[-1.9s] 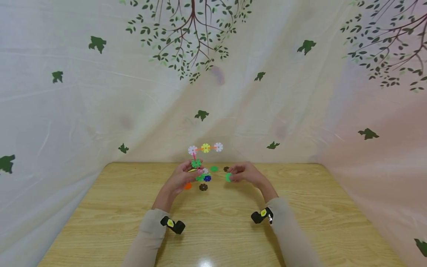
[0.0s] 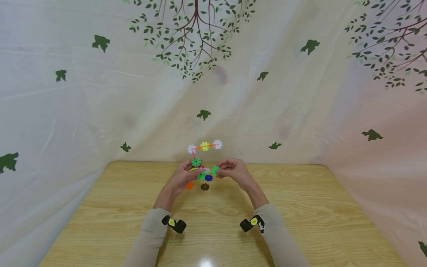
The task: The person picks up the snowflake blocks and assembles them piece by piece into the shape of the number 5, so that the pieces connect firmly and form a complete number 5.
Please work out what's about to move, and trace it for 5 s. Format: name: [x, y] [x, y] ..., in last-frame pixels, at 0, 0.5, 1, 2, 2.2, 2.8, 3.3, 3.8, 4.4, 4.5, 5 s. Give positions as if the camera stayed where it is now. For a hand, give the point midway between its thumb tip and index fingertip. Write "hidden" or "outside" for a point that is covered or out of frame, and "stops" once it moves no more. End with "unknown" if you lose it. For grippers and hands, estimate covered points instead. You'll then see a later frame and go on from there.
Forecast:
multicolored snowflake block assembly: [196, 162] [197, 162] [197, 162] [195, 163] [196, 163] [200, 164] [200, 164] [197, 166] [194, 165] [194, 164] [187, 162]
green snowflake block: [215, 171] [215, 171] [213, 171] [213, 170] [214, 171] [216, 173] [215, 173] [214, 173] [212, 172] [211, 172] [205, 170]
left hand: [203, 165] [203, 165] [204, 164] [210, 170] [209, 170] [209, 172] [209, 172] [214, 174] [212, 171] [211, 171] [204, 170]

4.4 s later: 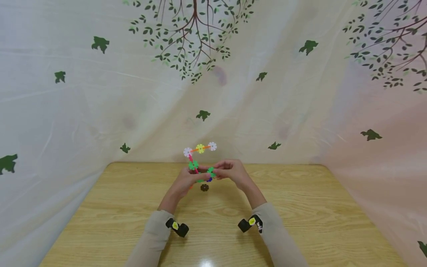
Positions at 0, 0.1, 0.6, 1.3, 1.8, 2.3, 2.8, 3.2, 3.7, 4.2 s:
multicolored snowflake block assembly: [193, 165] [193, 165] [187, 163] stops
green snowflake block: [211, 172] [210, 172] [205, 170] [202, 171] [203, 172] [203, 171] [203, 170] [204, 169] stops
brown snowflake block: [204, 188] [204, 188] [204, 188] [204, 188] [205, 189] [214, 191] [218, 186] [217, 174] [214, 170] [213, 167]
left hand: [211, 172] [210, 172] [204, 171] [199, 171] [200, 172] [200, 172] [202, 171] [202, 169] stops
right hand: [214, 170] [214, 170] [215, 176] [206, 187] [206, 189] [216, 190] [219, 183] [220, 172] [216, 168] [216, 168]

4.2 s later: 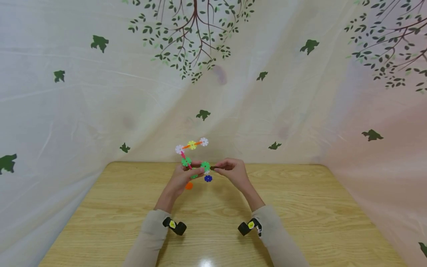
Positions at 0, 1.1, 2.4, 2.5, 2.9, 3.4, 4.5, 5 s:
right hand: [216, 168] [216, 168] [213, 168] [213, 169] [213, 171] [222, 164] [229, 172] [228, 174]

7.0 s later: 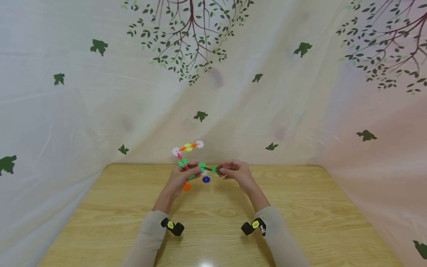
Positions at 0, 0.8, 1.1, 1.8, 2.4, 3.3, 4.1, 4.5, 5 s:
multicolored snowflake block assembly: [183, 162] [183, 163] [182, 163] [183, 163] [183, 162] [190, 169] [197, 190] [197, 197] [196, 199]
green snowflake block: [202, 166] [201, 166] [201, 166] [200, 166] [200, 166] [207, 171] [212, 182] [210, 185] [208, 186]
brown snowflake block: [207, 169] [207, 169] [207, 168] [206, 168] [206, 169] [212, 172] [216, 179] [213, 182] [212, 183]
brown snowflake block: [220, 171] [215, 171] [214, 171] [212, 171] [212, 171] [218, 172] [220, 175] [218, 178] [216, 179]
left hand: [201, 166] [200, 166] [202, 166] [202, 167] [202, 166] [187, 158] [188, 185] [185, 194] [183, 197]

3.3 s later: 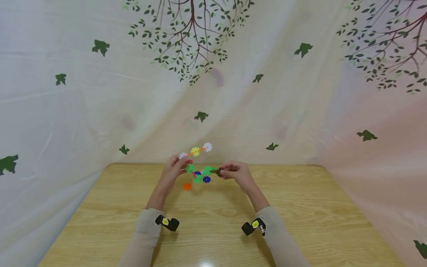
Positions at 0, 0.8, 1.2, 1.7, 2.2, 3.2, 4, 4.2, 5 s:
multicolored snowflake block assembly: [190, 168] [198, 189] [198, 197] [196, 198] [196, 199] [192, 197] [189, 196] [190, 196] [190, 200]
green snowflake block: [207, 171] [212, 182] [210, 185] [209, 186] [208, 187] [202, 186] stops
brown snowflake block: [213, 171] [217, 179] [214, 182] [213, 183] [211, 183] hidden hidden hidden hidden
brown snowflake block: [219, 172] [221, 175] [218, 178] [216, 179] [215, 179] [209, 173] stops
left hand: [188, 158] [188, 185] [185, 193] [184, 196] [185, 177] [210, 177] [207, 174] stops
right hand: [221, 169] [222, 171] [219, 175] [218, 175] [217, 175] [213, 168] [210, 180] [210, 180] [215, 178]

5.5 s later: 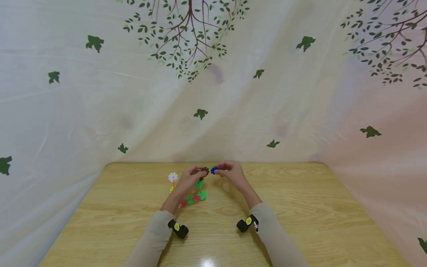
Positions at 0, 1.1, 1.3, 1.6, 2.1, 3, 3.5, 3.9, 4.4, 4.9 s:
blue snowflake block: [214, 171] [212, 171] [212, 171] [211, 172] [211, 173] [209, 172] [206, 170] stops

